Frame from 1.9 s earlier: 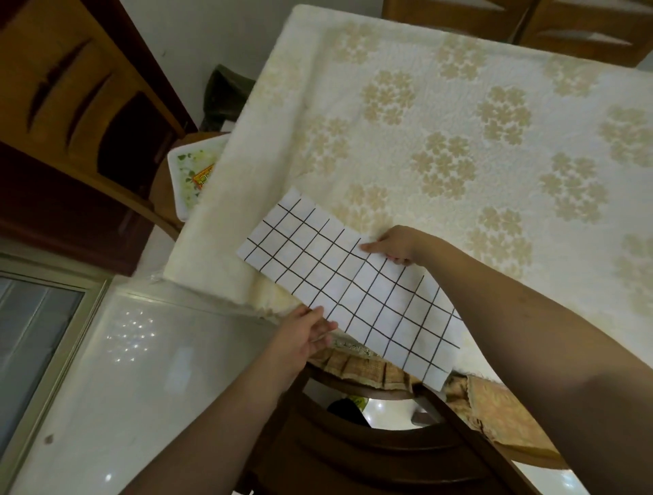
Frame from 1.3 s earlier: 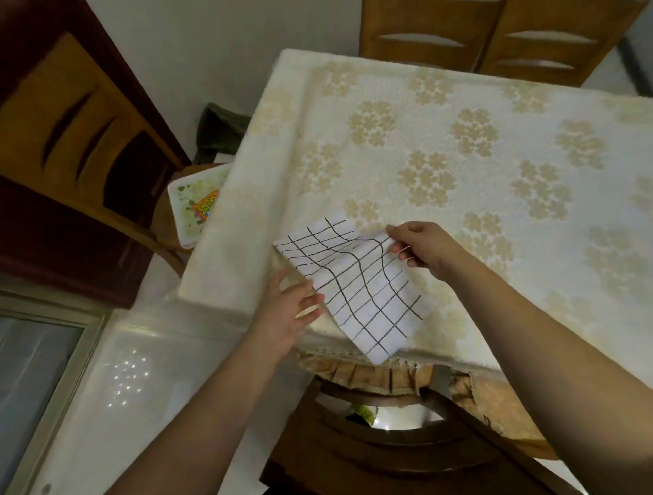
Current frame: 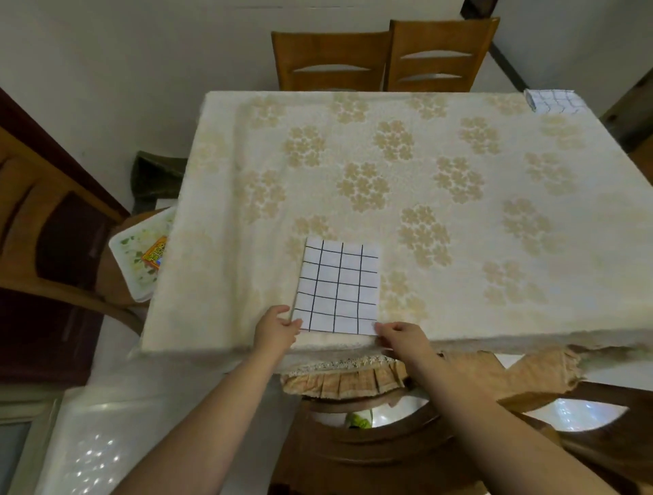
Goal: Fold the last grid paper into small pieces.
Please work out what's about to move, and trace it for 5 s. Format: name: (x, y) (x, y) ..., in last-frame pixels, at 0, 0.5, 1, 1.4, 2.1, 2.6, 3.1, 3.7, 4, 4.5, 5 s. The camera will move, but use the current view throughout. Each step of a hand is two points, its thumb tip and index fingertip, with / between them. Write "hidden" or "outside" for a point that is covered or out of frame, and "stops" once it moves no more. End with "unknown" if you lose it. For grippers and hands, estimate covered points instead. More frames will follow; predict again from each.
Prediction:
white grid-patterned sheet: (338, 288) (337, 293) (332, 294) (330, 297) (326, 302) (319, 305) (318, 312) (320, 304) (323, 297) (329, 318) (325, 312)
left hand: (301, 321)/(290, 310) (293, 325)/(278, 313) (287, 330)/(278, 320) (279, 321)/(275, 315) (286, 308)/(280, 312) (286, 302)/(285, 304) (289, 301)/(293, 301) (290, 288)/(294, 282) (285, 290)/(288, 280) (273, 301)/(287, 302) (297, 294)/(289, 284)
right hand: (375, 324)/(376, 335) (367, 343)/(377, 337) (365, 335)/(373, 333) (373, 318)/(371, 325) (362, 305)/(368, 306) (351, 314)/(359, 315) (351, 309)/(351, 311) (356, 305)/(353, 302) (361, 293)/(352, 284) (368, 292)/(359, 295) (365, 285)/(354, 291)

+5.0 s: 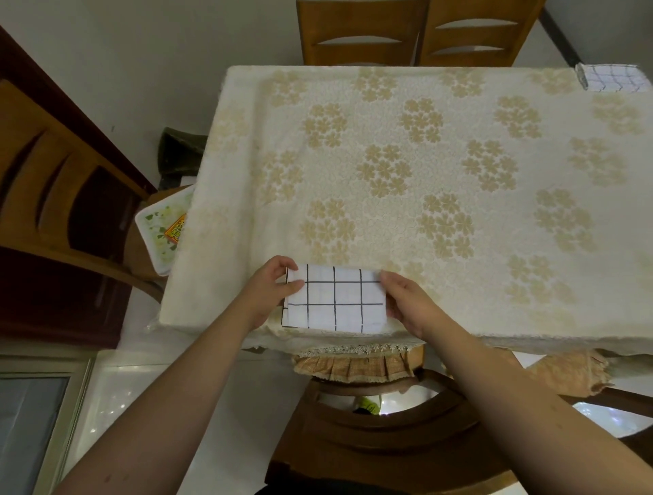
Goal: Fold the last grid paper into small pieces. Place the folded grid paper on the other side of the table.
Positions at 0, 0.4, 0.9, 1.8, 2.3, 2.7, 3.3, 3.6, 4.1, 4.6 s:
white grid-patterned sheet: (335, 299) (343, 288) (349, 281) (350, 290) (349, 291) (352, 295) (360, 313) (368, 346) (417, 430) outside
left hand: (306, 280)/(300, 270) (307, 279)/(311, 266) (313, 284)/(314, 278) (316, 286)/(309, 280) (316, 295)/(312, 289) (322, 301)/(320, 291) (320, 316)/(321, 299) (323, 333)/(325, 331) (370, 385)/(376, 382) (477, 474)/(477, 475)
right hand: (378, 275)/(366, 280) (379, 286)/(376, 273) (382, 284)/(381, 277) (377, 281)/(375, 285) (372, 298)/(374, 287) (377, 290)/(376, 291) (392, 321)/(389, 311) (408, 345)/(400, 343) (467, 460)/(465, 444) outside

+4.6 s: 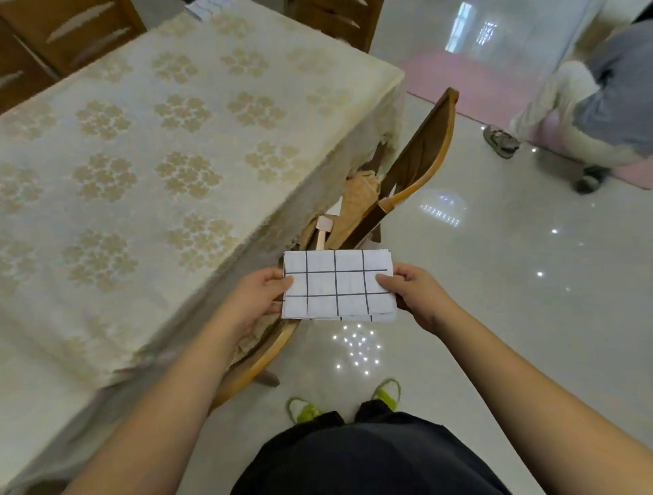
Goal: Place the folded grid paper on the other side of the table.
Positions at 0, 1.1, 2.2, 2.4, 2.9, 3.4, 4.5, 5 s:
white grid-patterned sheet: (339, 285) (474, 265) (397, 152) (401, 143) (411, 129) (395, 99) (411, 25) outside
left hand: (291, 280)/(295, 281) (434, 248)/(431, 256) (358, 153)/(362, 157) (366, 151)/(369, 154) (390, 151)/(385, 152) (371, 115)/(369, 117) (403, 35)/(394, 41) outside
right hand: (380, 277)/(373, 274) (513, 265)/(505, 264) (426, 133)/(422, 136) (422, 121)/(421, 123) (425, 103)/(422, 108) (409, 74)/(405, 81) (417, 5)/(412, 12) outside

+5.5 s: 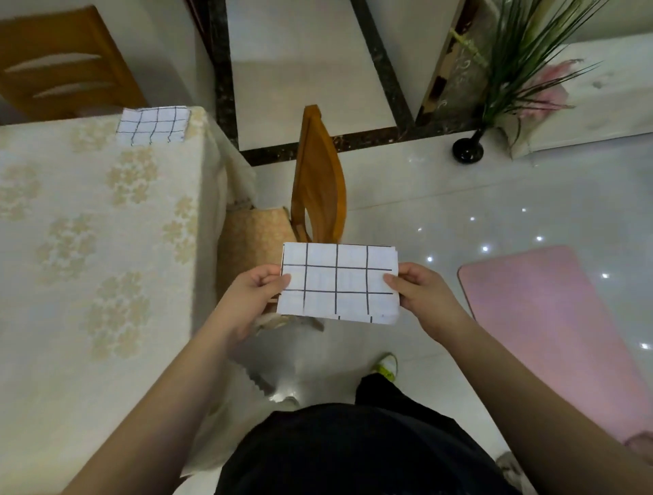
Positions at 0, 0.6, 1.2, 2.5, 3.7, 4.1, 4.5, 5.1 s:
white grid-patterned sheet: (339, 282) (403, 193) (387, 111) (281, 56) (187, 71) (161, 93) (150, 117) (148, 118)
left hand: (289, 276)/(296, 277) (361, 186)/(365, 189) (356, 117)/(354, 117) (261, 71)/(265, 74) (205, 91)/(208, 88) (189, 109)/(193, 107) (178, 126)/(184, 125) (173, 124)/(182, 121)
right hand: (386, 275)/(383, 273) (442, 185)/(438, 184) (415, 96)/(412, 96) (285, 37)/(278, 39) (166, 56)/(163, 63) (128, 80)/(126, 86) (116, 111)/(113, 117) (113, 124)/(105, 133)

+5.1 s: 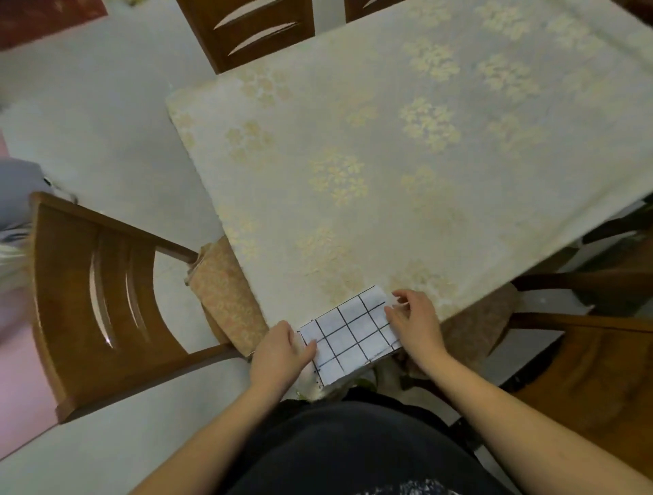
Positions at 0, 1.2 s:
left hand: (312, 341)/(292, 345) (338, 347)/(337, 309)
right hand: (387, 307)/(392, 295) (366, 318)/(364, 285)

